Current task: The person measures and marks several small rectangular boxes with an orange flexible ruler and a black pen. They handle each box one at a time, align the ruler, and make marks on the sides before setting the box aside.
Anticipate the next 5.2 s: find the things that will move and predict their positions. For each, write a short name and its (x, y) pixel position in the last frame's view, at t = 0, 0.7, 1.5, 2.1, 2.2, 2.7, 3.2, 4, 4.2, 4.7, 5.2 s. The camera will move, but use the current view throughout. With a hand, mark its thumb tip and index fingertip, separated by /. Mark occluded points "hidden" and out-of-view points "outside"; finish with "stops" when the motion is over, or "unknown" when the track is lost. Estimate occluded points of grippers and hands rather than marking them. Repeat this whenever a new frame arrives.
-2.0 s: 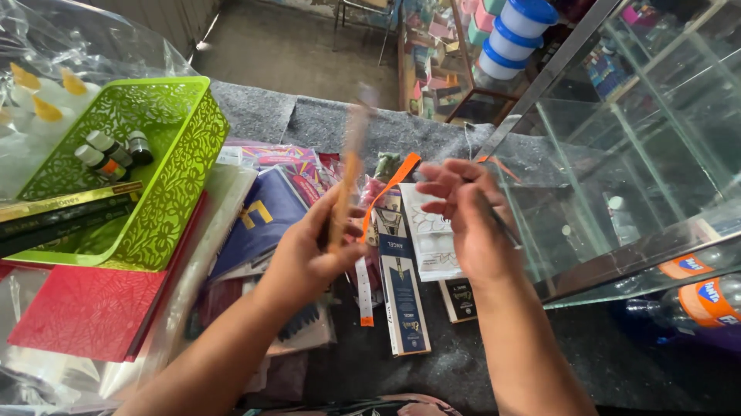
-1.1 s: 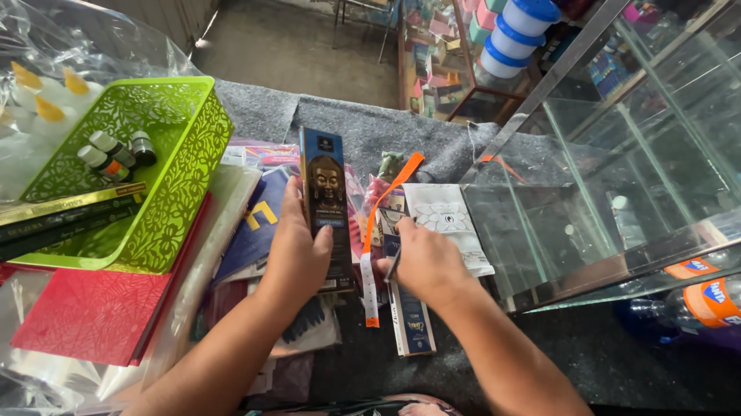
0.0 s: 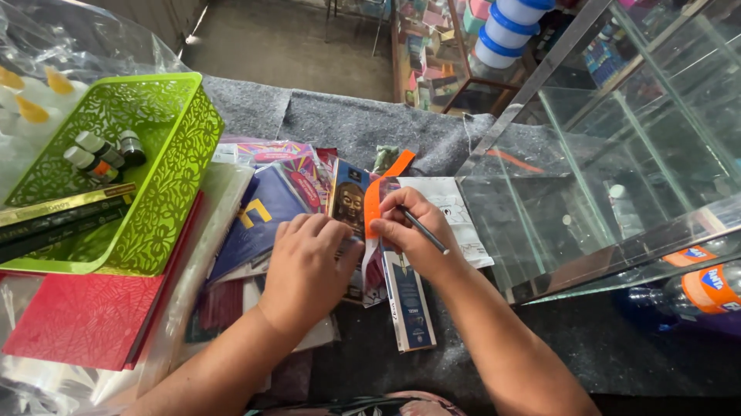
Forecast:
gold Buddha incense box: (350, 217) (357, 219) (357, 219) (357, 219) (357, 219) (357, 219) (357, 219) (365, 189) (392, 163) (409, 185) (436, 204)
orange and white label strip: (373, 222) (359, 229) (360, 228) (396, 259) (395, 257) (394, 259) (395, 258) (397, 269) (406, 289) (416, 296) (413, 297)
black pen: (423, 230) (419, 236) (401, 279) (390, 213) (387, 208) (372, 210) (388, 207) (430, 160) (465, 151) (457, 163) (472, 171)
left hand: (360, 248)/(348, 236) (365, 257)/(348, 228) (356, 257)/(354, 216) (361, 305)/(392, 279) (360, 304)/(390, 279) (359, 306)/(389, 277) (360, 307)/(389, 281) (386, 337)/(410, 331) (363, 335)/(398, 340) (364, 308)/(409, 305) (358, 310)/(382, 312)
right hand: (372, 223)/(380, 211) (364, 227)/(372, 220) (370, 245)/(369, 237) (376, 195)/(384, 181) (373, 187)/(380, 173) (374, 193)/(362, 183) (375, 191)/(374, 186) (399, 154)/(409, 145) (437, 132)/(440, 136) (438, 143)/(427, 130) (438, 151)/(419, 129)

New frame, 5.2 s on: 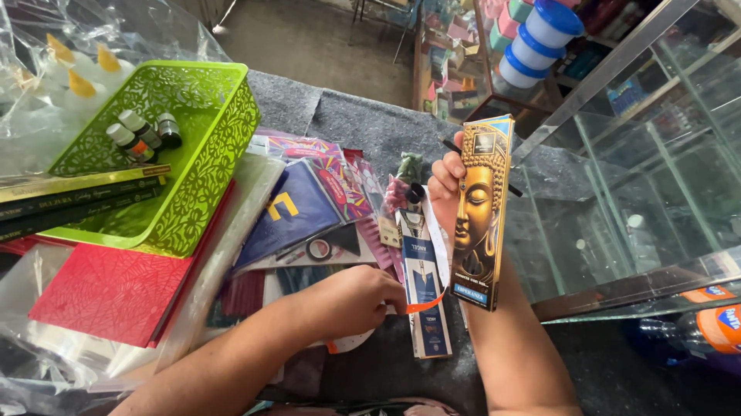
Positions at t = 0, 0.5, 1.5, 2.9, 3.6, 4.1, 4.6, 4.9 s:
gold Buddha incense box: (480, 214) (478, 210) (449, 228) (375, 217) (387, 231) (267, 213) (118, 192) (180, 197)
orange and white label strip: (433, 303) (431, 303) (418, 317) (418, 317) (418, 317) (418, 317) (422, 324) (426, 318)
black pen: (505, 185) (502, 181) (442, 176) (444, 183) (485, 190) (433, 223) (420, 228) (433, 212)
left hand: (378, 310)/(401, 315) (392, 301)/(396, 300) (381, 229)/(350, 171) (312, 176)/(286, 145) (310, 200)/(298, 156) unknown
right hand: (472, 162)/(457, 138) (482, 160)/(441, 140) (433, 169)/(389, 188) (423, 171)/(401, 184) (458, 160)/(432, 174) (421, 224)/(426, 212) (408, 254)/(415, 214) (414, 208)/(428, 191)

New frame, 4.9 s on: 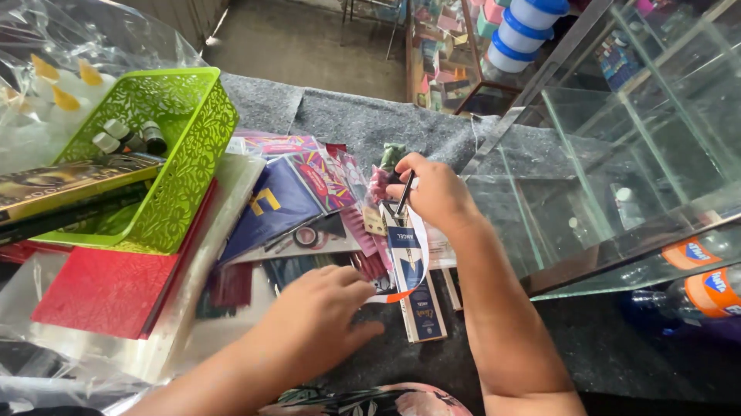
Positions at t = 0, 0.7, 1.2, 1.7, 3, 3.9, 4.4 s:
orange and white label strip: (403, 295) (410, 267) (405, 253) (415, 265) (403, 263) stops
black pen: (405, 193) (449, 257) (429, 261) (461, 254) (450, 274) stops
left hand: (382, 331)/(369, 305) (412, 300)/(410, 293) (411, 321)/(409, 297) (416, 355)/(418, 291) (410, 372)/(421, 282) stops
right hand: (385, 189)/(400, 173) (411, 254)/(421, 241) (398, 250)/(410, 235) (443, 229)/(435, 209) (417, 273)/(417, 269) stops

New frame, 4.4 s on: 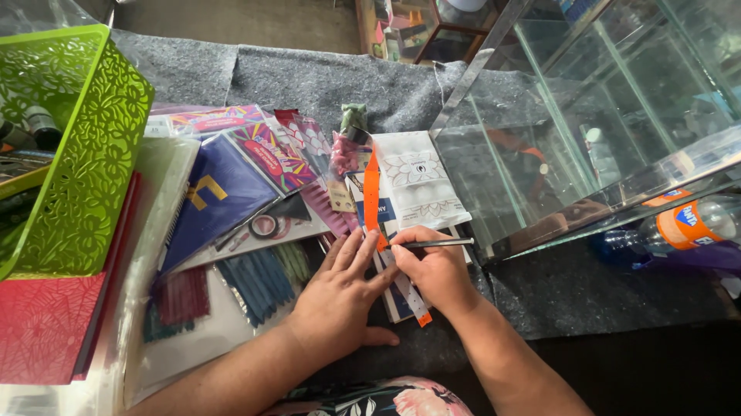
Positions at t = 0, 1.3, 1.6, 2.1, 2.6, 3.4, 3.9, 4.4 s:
blue and white Eiffel Tower Elixir box: (386, 240) (386, 240) (386, 240) (386, 240) (386, 240) (393, 253) (427, 248) (343, 195)
orange and white label strip: (377, 236) (379, 236) (375, 236) (380, 223) (386, 218) (389, 219) (396, 195) (361, 167)
black pen: (432, 243) (447, 241) (423, 257) (411, 207) (407, 253) (425, 251) (505, 261) (462, 230)
left hand: (395, 348)/(402, 259) (397, 344)/(403, 263) (395, 334)/(401, 261) (402, 316)/(390, 253) (390, 294)/(387, 252) (385, 286)/(388, 250) (413, 286)/(428, 273) (315, 133)/(317, 130)
right hand: (397, 246)/(394, 243) (405, 241)/(401, 240) (392, 240)/(392, 214) (383, 194)/(396, 177) (384, 241)/(393, 222) (410, 226)/(427, 214) (475, 236)/(497, 224) (442, 191)/(461, 175)

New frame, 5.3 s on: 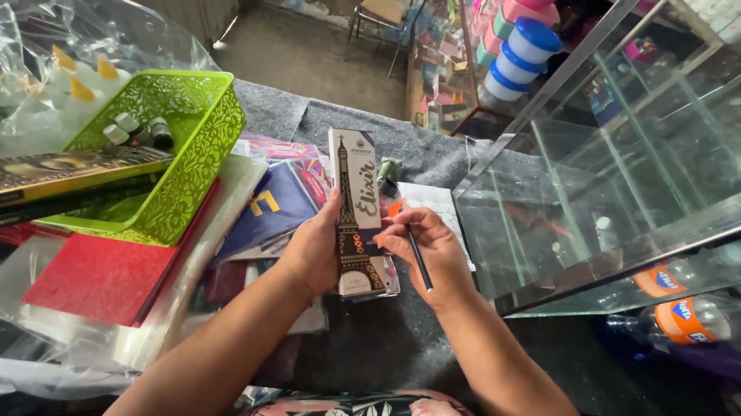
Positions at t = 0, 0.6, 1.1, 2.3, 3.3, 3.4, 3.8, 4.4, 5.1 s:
blue and white Eiffel Tower Elixir box: (358, 213) (347, 211) (348, 211) (324, 205) (76, 162) (42, 156) (128, 174) stops
orange and white label strip: (395, 209) (395, 209) (395, 209) (395, 209) (395, 209) (395, 209) (395, 209) (352, 234) (402, 285)
black pen: (417, 254) (383, 246) (370, 247) (396, 266) (403, 256) (408, 255) (436, 247) (426, 248) (394, 265)
left hand: (336, 190)/(382, 208) (328, 183)/(369, 205) (332, 180)/(371, 202) (367, 243)/(346, 215) unknown
right hand: (382, 237)/(396, 219) (369, 226)/(372, 223) (366, 230)/(357, 233) (369, 281)/(382, 233) (380, 260)/(386, 230) (382, 256)/(389, 230) (417, 228)/(416, 222) (405, 230)/(403, 219) (381, 262)/(390, 233)

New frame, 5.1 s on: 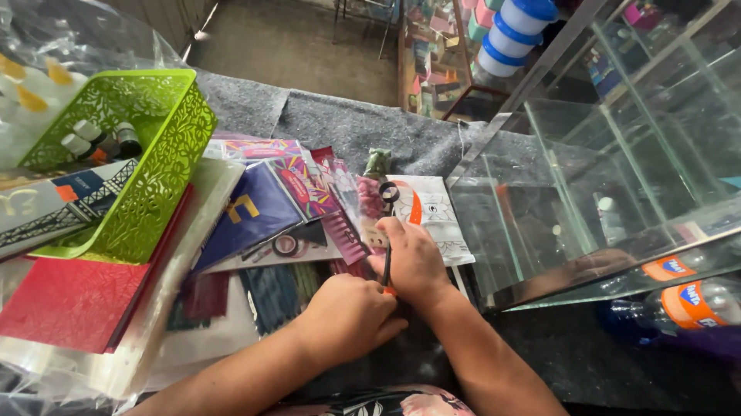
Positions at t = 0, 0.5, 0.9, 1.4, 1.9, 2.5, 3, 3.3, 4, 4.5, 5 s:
orange and white label strip: (390, 291) (410, 308) stops
black pen: (387, 263) (428, 235) (407, 250) (432, 251) (424, 267) (431, 262) (437, 263) (436, 260) (435, 262) (445, 256) (474, 247)
pink lotus-pattern incense packet: (353, 208) (356, 220) (365, 219) (386, 189) (363, 215) (353, 218) (316, 207) (323, 204) (308, 199) (304, 213) (322, 219)
small beige card packet: (373, 235) (401, 227) hidden hidden hidden hidden hidden hidden hidden hidden (392, 250)
left hand: (401, 327)/(378, 317) (379, 253)/(364, 233) (389, 253)/(375, 225) (376, 244)/(378, 228) (378, 236)/(369, 243) (367, 226)/(362, 233) (341, 210)/(338, 225) (368, 221)/(366, 224) (361, 220)/(357, 219) (350, 210)/(348, 211) (340, 210)/(338, 215)
right hand: (373, 261)/(381, 230) (414, 240)/(412, 212) (397, 229)/(396, 213) (387, 235)/(391, 222) (375, 255)/(379, 248) (367, 250)/(376, 258) (373, 272)/(381, 279) (374, 266)/(383, 274) (372, 248)/(379, 257) (380, 251)/(385, 252) (422, 222)/(420, 227)

